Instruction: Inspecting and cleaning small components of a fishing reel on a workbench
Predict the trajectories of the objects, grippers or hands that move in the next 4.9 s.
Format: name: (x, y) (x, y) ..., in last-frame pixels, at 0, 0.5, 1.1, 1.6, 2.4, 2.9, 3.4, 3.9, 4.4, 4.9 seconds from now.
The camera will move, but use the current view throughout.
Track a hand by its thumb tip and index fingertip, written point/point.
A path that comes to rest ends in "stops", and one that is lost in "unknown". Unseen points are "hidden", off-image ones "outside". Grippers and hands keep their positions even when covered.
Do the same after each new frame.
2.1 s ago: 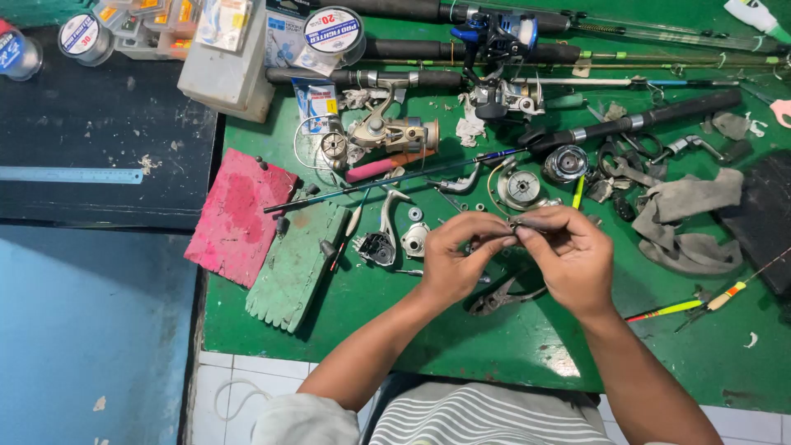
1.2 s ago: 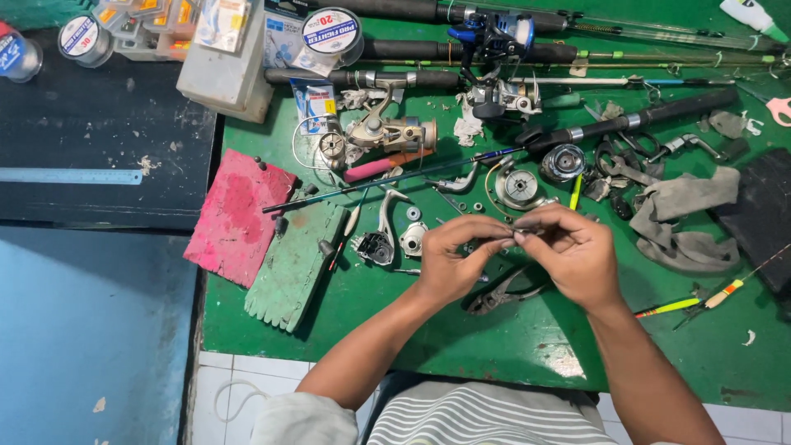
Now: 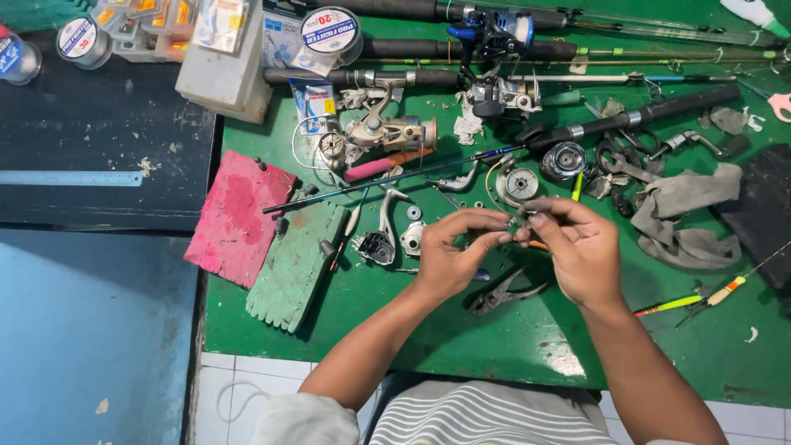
small gray sandpaper scrap: (525, 216) (522, 221) (525, 224) (524, 220) (526, 225) (528, 226) (530, 224) (524, 225) (528, 225) (553, 210)
right hand: (533, 217)/(531, 206) (510, 227)/(512, 210) (521, 224)/(516, 217) (519, 224)/(522, 208) (523, 227)/(532, 223) (521, 230)/(530, 228) (524, 228)/(531, 224) (517, 233)/(522, 229) (524, 228)/(530, 224) (555, 211)/(561, 207)

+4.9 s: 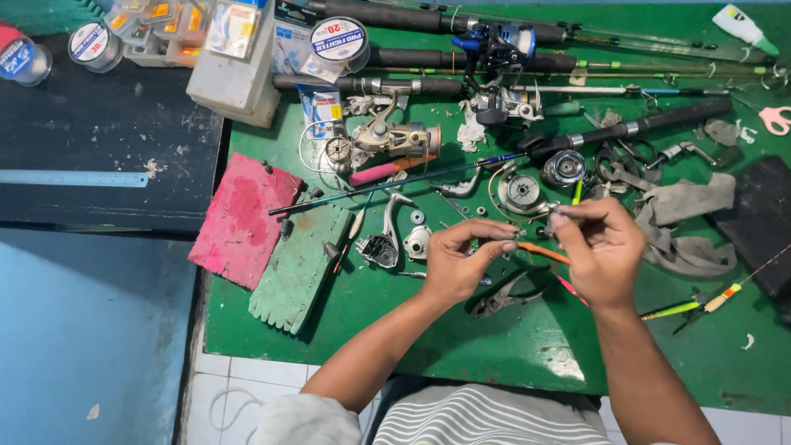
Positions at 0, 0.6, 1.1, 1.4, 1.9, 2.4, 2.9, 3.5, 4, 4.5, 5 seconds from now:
small metal reel pinion gear: (519, 234) (516, 232) (517, 236) (515, 225) (513, 227) (515, 228) (507, 219) (505, 218) (503, 214) (508, 218) (503, 214)
small gray sandpaper scrap: (556, 214) (527, 228) (528, 232) (546, 214) (530, 221) (528, 225) (523, 219) (522, 219) (515, 220) (524, 220) (514, 220)
left hand: (518, 244)/(510, 237) (519, 242)/(510, 234) (520, 243)/(514, 239) (514, 234)/(507, 228) (514, 236)/(507, 230) (515, 237)/(508, 229) (504, 226)/(497, 221) (500, 225)/(492, 220) (499, 221)/(491, 215) (503, 226)/(495, 221) (499, 220)/(493, 214)
right hand: (558, 215)/(564, 210) (528, 232)/(538, 223) (523, 235)/(535, 226) (543, 215)/(554, 201) (524, 234)/(521, 225) (519, 228)/(522, 213) (523, 224)/(534, 209) (519, 223)/(527, 208) (517, 225)/(514, 216) (522, 222)/(530, 211) (520, 224)/(512, 219)

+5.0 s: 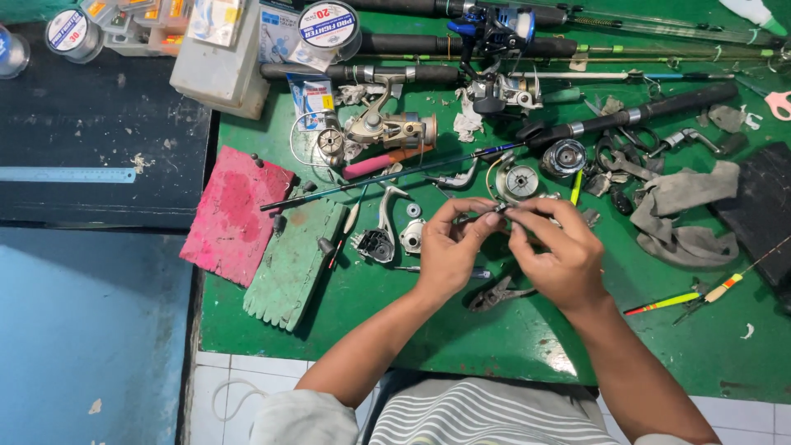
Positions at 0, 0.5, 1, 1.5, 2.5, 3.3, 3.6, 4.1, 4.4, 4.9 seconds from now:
small metal reel pinion gear: (501, 209) (511, 219) (507, 216) (514, 220) (516, 224) (514, 223) (515, 223) (506, 215) (505, 214) (513, 217)
small gray sandpaper scrap: (512, 215) (543, 211) (518, 220) (526, 221) stops
left hand: (497, 215)/(491, 209) (514, 228)/(505, 221) (507, 225)/(500, 218) (515, 230)/(510, 224) (515, 230)/(510, 226) (514, 231)/(507, 226) (516, 235)/(509, 229) (503, 223)/(497, 213) (500, 221)/(494, 210) (516, 233)/(509, 224)
right hand: (518, 219)/(510, 214) (536, 213)/(541, 206) (520, 219)/(517, 214) (520, 219)/(522, 209) (522, 222)/(521, 210) (519, 220)/(520, 212) (522, 220)/(522, 210) (535, 218)/(522, 207) (532, 217)/(529, 206) (518, 214)/(523, 214)

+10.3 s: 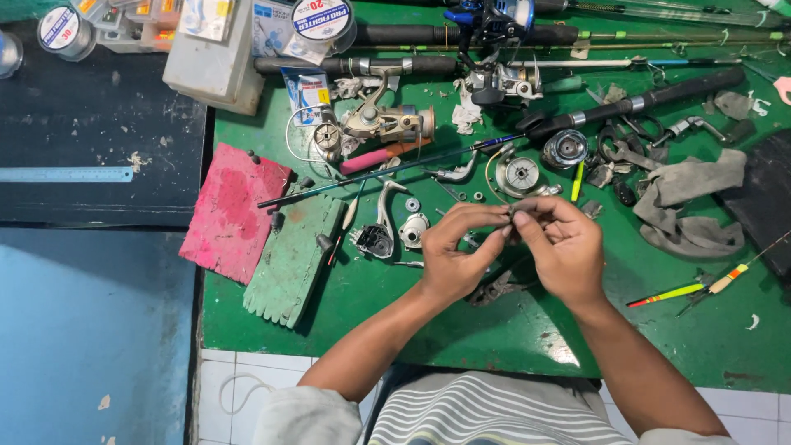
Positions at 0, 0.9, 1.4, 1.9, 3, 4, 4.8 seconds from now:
left hand: (506, 227)/(506, 220) (508, 234)/(510, 230) (509, 233)/(510, 229) (509, 234)/(512, 230) (491, 208)/(488, 201) (503, 219)/(497, 213) (504, 224)/(506, 226)

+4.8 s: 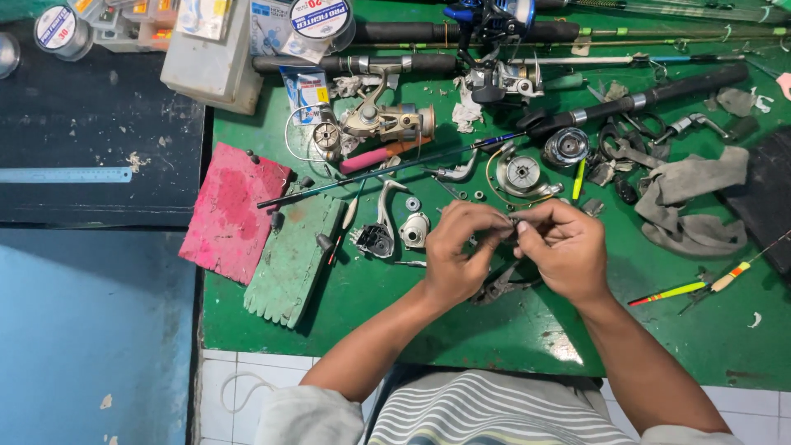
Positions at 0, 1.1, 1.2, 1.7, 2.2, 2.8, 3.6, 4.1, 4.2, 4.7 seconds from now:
left hand: (506, 223)/(508, 225) (503, 224)/(507, 220) (508, 229)/(510, 224) (510, 230)/(511, 225) (501, 222)/(499, 220) (511, 221)/(506, 215) (519, 228)/(520, 224) (516, 227)/(517, 225) (518, 229)/(519, 227) (520, 233)/(522, 231)
right hand: (522, 225)/(518, 213) (512, 231)/(516, 218) (515, 230)/(517, 217) (520, 226)/(521, 215) (530, 212)/(526, 188) (523, 217)/(524, 193) (526, 218)/(525, 205) (522, 217)/(522, 205) (523, 227)/(522, 210) (527, 231)/(528, 214)

